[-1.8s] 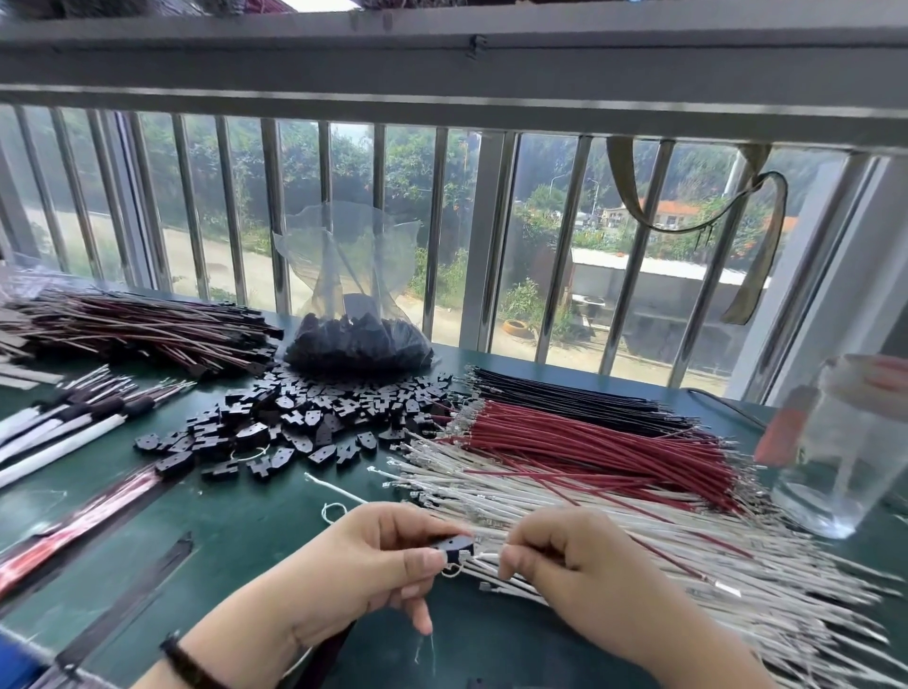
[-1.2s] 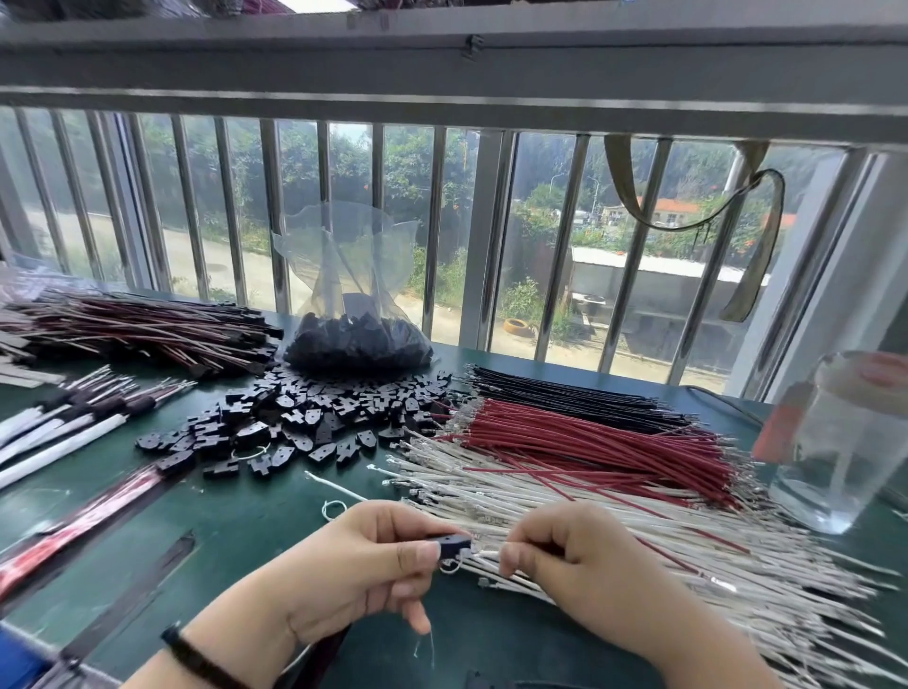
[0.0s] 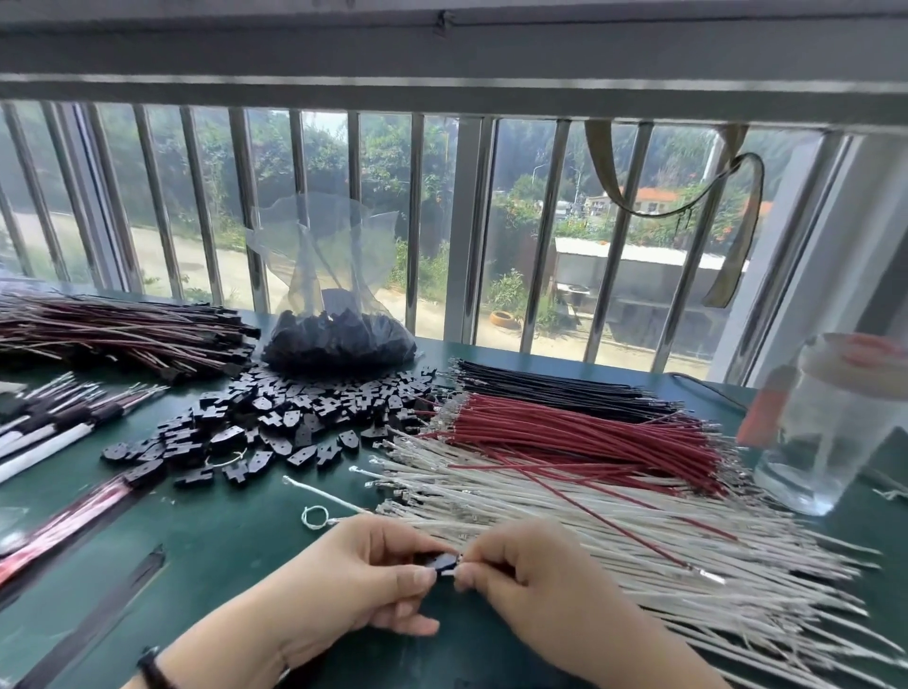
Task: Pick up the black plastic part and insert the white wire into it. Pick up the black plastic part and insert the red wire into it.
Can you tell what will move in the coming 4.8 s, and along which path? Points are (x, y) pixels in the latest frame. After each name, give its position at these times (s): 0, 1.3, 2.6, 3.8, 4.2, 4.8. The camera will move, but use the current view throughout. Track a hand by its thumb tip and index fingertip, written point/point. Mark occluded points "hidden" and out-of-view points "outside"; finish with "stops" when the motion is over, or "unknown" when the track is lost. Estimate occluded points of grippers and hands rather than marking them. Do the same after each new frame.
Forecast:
black plastic connector: (441, 563) (436, 549) (432, 535) (434, 554) (432, 547) (436, 546)
white wire: (589, 575) (581, 573) (554, 564) (556, 583) stops
red wire: hidden (622, 412) (575, 514) (570, 520) stops
left hand: (440, 588)/(464, 569) (425, 564)/(438, 553) (426, 568)/(436, 554) (432, 579)/(433, 560) (426, 560)/(436, 546) (429, 558)/(436, 543)
right hand: (449, 569)/(453, 580) (580, 388)/(569, 354) (486, 542)/(486, 540) (475, 545)/(483, 552) (490, 536)/(492, 550) (487, 545)/(491, 554)

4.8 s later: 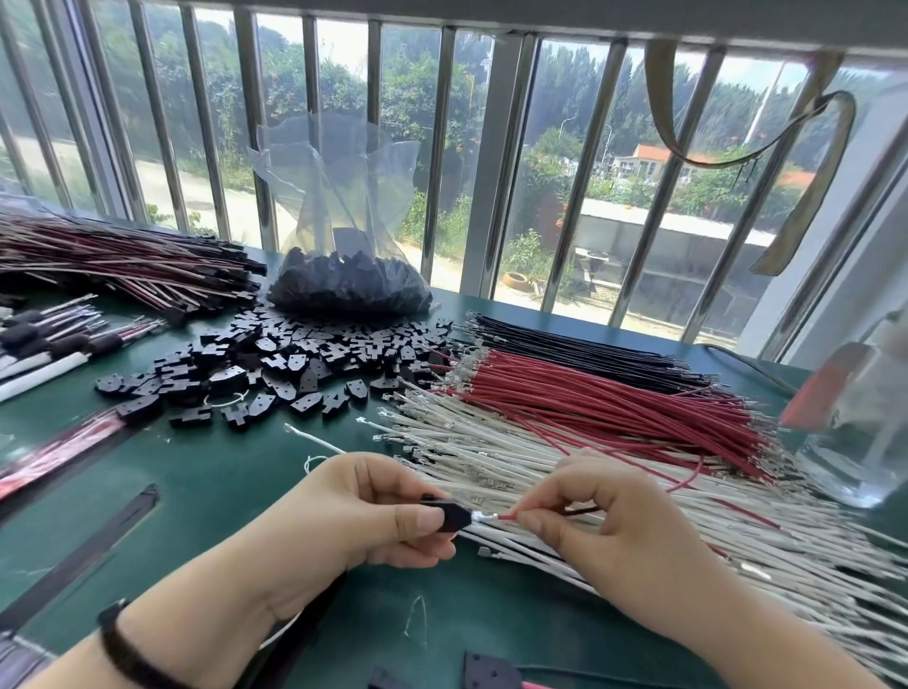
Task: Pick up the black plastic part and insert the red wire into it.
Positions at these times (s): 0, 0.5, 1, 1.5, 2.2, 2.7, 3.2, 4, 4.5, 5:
black plastic connector: (447, 516) (443, 531) (443, 536) (442, 535) (444, 539) hidden hidden hidden hidden (435, 549)
white wire: (585, 565) (573, 568) (569, 569) (564, 566) (568, 570) hidden hidden hidden hidden (596, 593)
red wire: (603, 506) (600, 506) (600, 508) (601, 511) (601, 518) hidden hidden hidden hidden (590, 560)
left hand: (438, 528)/(447, 513) (437, 539)/(438, 543) (441, 549)/(436, 553) (445, 551)/(433, 557) (450, 552)/(446, 566) unknown

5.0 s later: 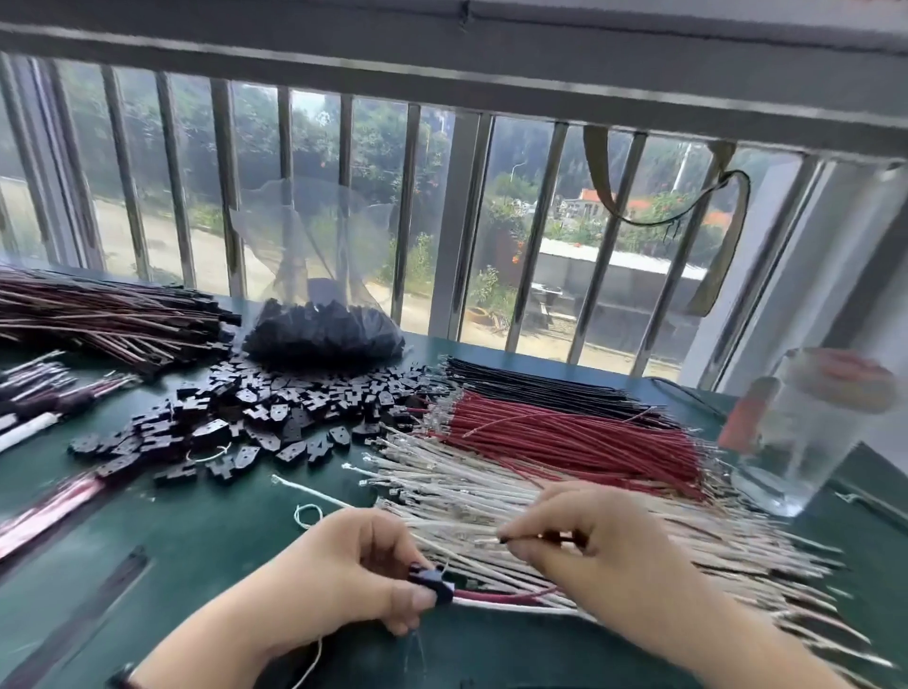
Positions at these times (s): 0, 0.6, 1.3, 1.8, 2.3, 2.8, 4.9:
black plastic connector: (431, 585) (441, 589) (445, 582) (446, 573) (446, 555) (448, 563) hidden
white wire: (575, 612) (597, 631) (598, 628) (594, 616) (589, 603) (589, 610) hidden
red wire: (567, 582) (591, 593) (595, 594) (593, 582) (598, 564) (599, 574) hidden
black wire: (638, 547) (637, 573) (641, 572) (615, 562) (605, 558) (609, 559) hidden
left hand: (438, 614)/(426, 592) (448, 643)/(435, 590) (444, 606)/(432, 593) (462, 599)/(458, 579) (446, 560)/(450, 566) (455, 560)/(445, 568) outside/(398, 582)
right hand: (504, 551)/(490, 556) (477, 582)/(469, 576) (479, 577)/(470, 575) (482, 577)/(474, 583) (483, 554)/(468, 550) (474, 553)/(468, 557) outside/(532, 672)

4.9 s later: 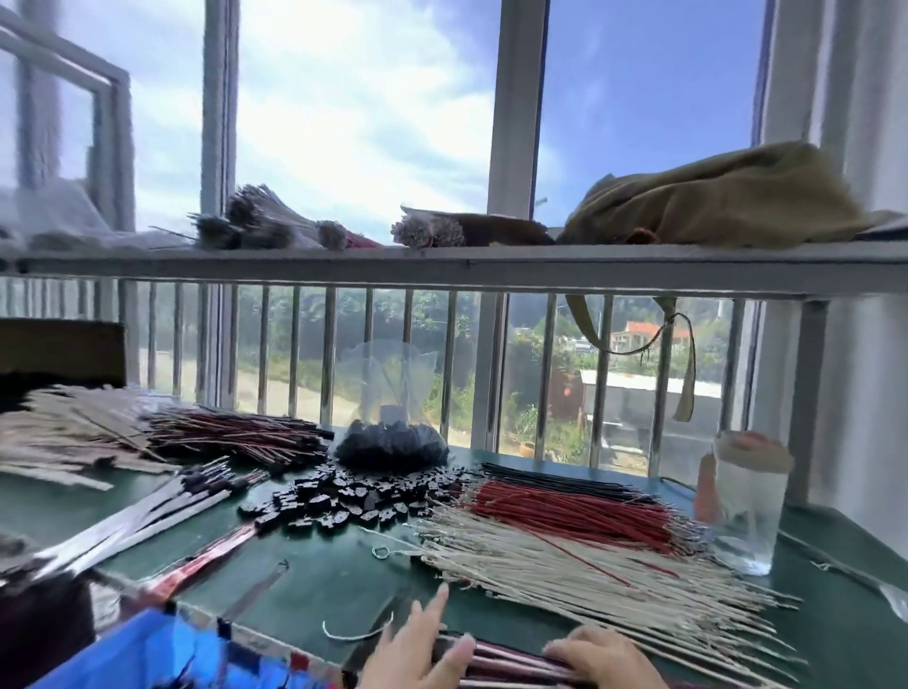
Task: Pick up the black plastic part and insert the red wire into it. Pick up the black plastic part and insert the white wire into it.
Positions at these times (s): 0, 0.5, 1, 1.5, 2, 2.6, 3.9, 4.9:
black plastic connector: hidden hidden hidden (380, 490) (463, 527) (449, 502) (466, 535) (480, 544)
left hand: (464, 632)/(435, 569) (447, 562)/(456, 529) (405, 502)/(379, 508) (394, 491)/(392, 484) (479, 546)/(483, 522) (463, 514)/(462, 493) (480, 563)/(482, 534) (486, 578)/(486, 544)

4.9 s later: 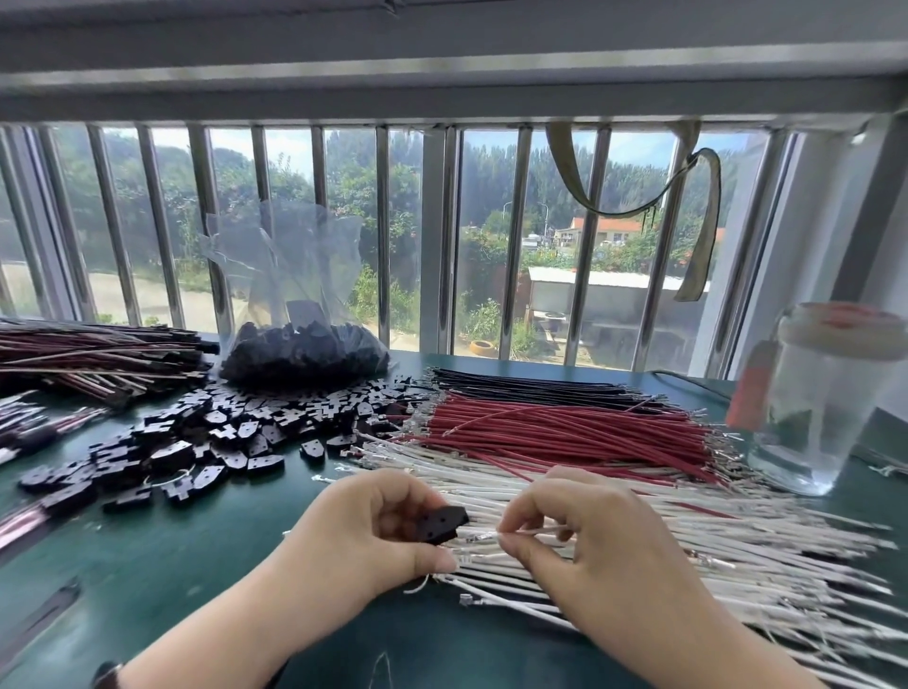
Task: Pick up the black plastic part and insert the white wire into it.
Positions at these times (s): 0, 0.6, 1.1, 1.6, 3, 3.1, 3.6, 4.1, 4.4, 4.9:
black plastic connector: (441, 524) (448, 522) (450, 522) (452, 536) (453, 537) (457, 530) (455, 557) (457, 558) (458, 560) (434, 549)
white wire: (610, 533) (613, 529) (614, 536) (619, 539) (613, 581) (612, 575) (613, 594) (607, 596) (605, 595) (580, 554)
left hand: (455, 584)/(453, 525) (459, 578)/(470, 516) (476, 572)/(468, 516) (460, 576)/(470, 549) (481, 569)/(485, 531) (483, 550)/(481, 524) (462, 577)/(470, 572) (460, 577)/(471, 575) (461, 576)/(472, 575) (449, 553)/(448, 559)
right hand: (492, 547)/(496, 532) (494, 542)/(498, 538) (493, 536)/(508, 563) (489, 551)/(497, 547) (460, 557)/(500, 571) (468, 546)/(504, 550) (473, 562)/(502, 581) (481, 565)/(510, 591) (478, 576)/(515, 599) (566, 441)/(537, 435)

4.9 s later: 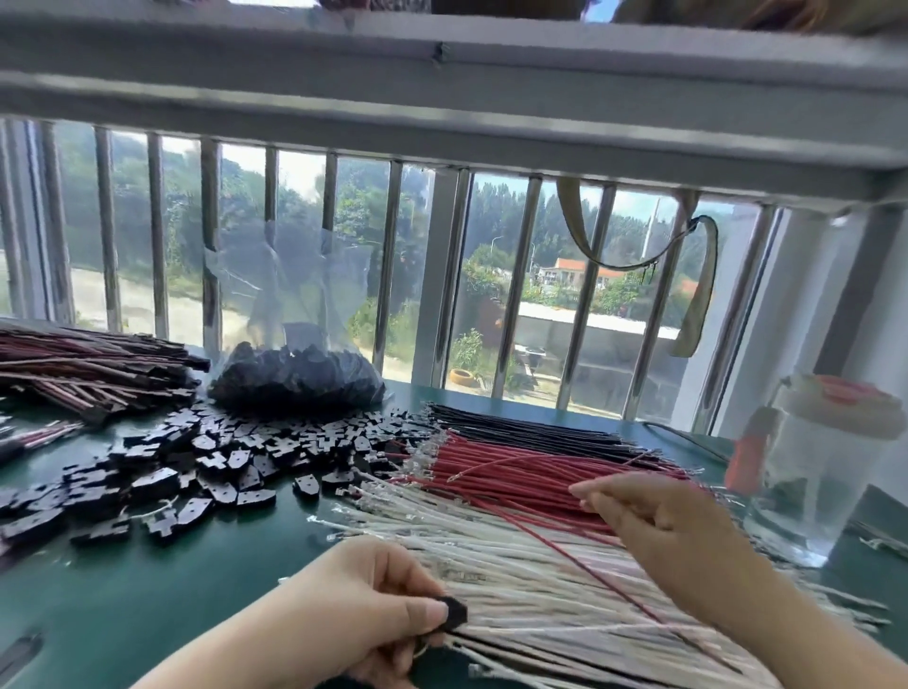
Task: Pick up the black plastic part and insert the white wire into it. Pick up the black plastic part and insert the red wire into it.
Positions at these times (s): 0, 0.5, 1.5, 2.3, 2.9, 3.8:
black plastic connector: (447, 614) (434, 593) (419, 581) (426, 567) (427, 568) (441, 572)
white wire: (603, 629) (593, 629) (575, 628) stops
red wire: hidden (540, 502) (590, 543) (593, 538) (585, 540) (589, 546)
left hand: (464, 620)/(459, 625) (444, 592)/(449, 590) (413, 618)/(420, 605) (417, 663)/(430, 585) (429, 657)/(426, 578) (461, 643)/(441, 569)
right hand: (580, 499)/(551, 491) (464, 471)/(473, 476) (464, 577)/(465, 591) (475, 570)/(472, 573) (475, 556)/(467, 558) (459, 567)/(453, 560)

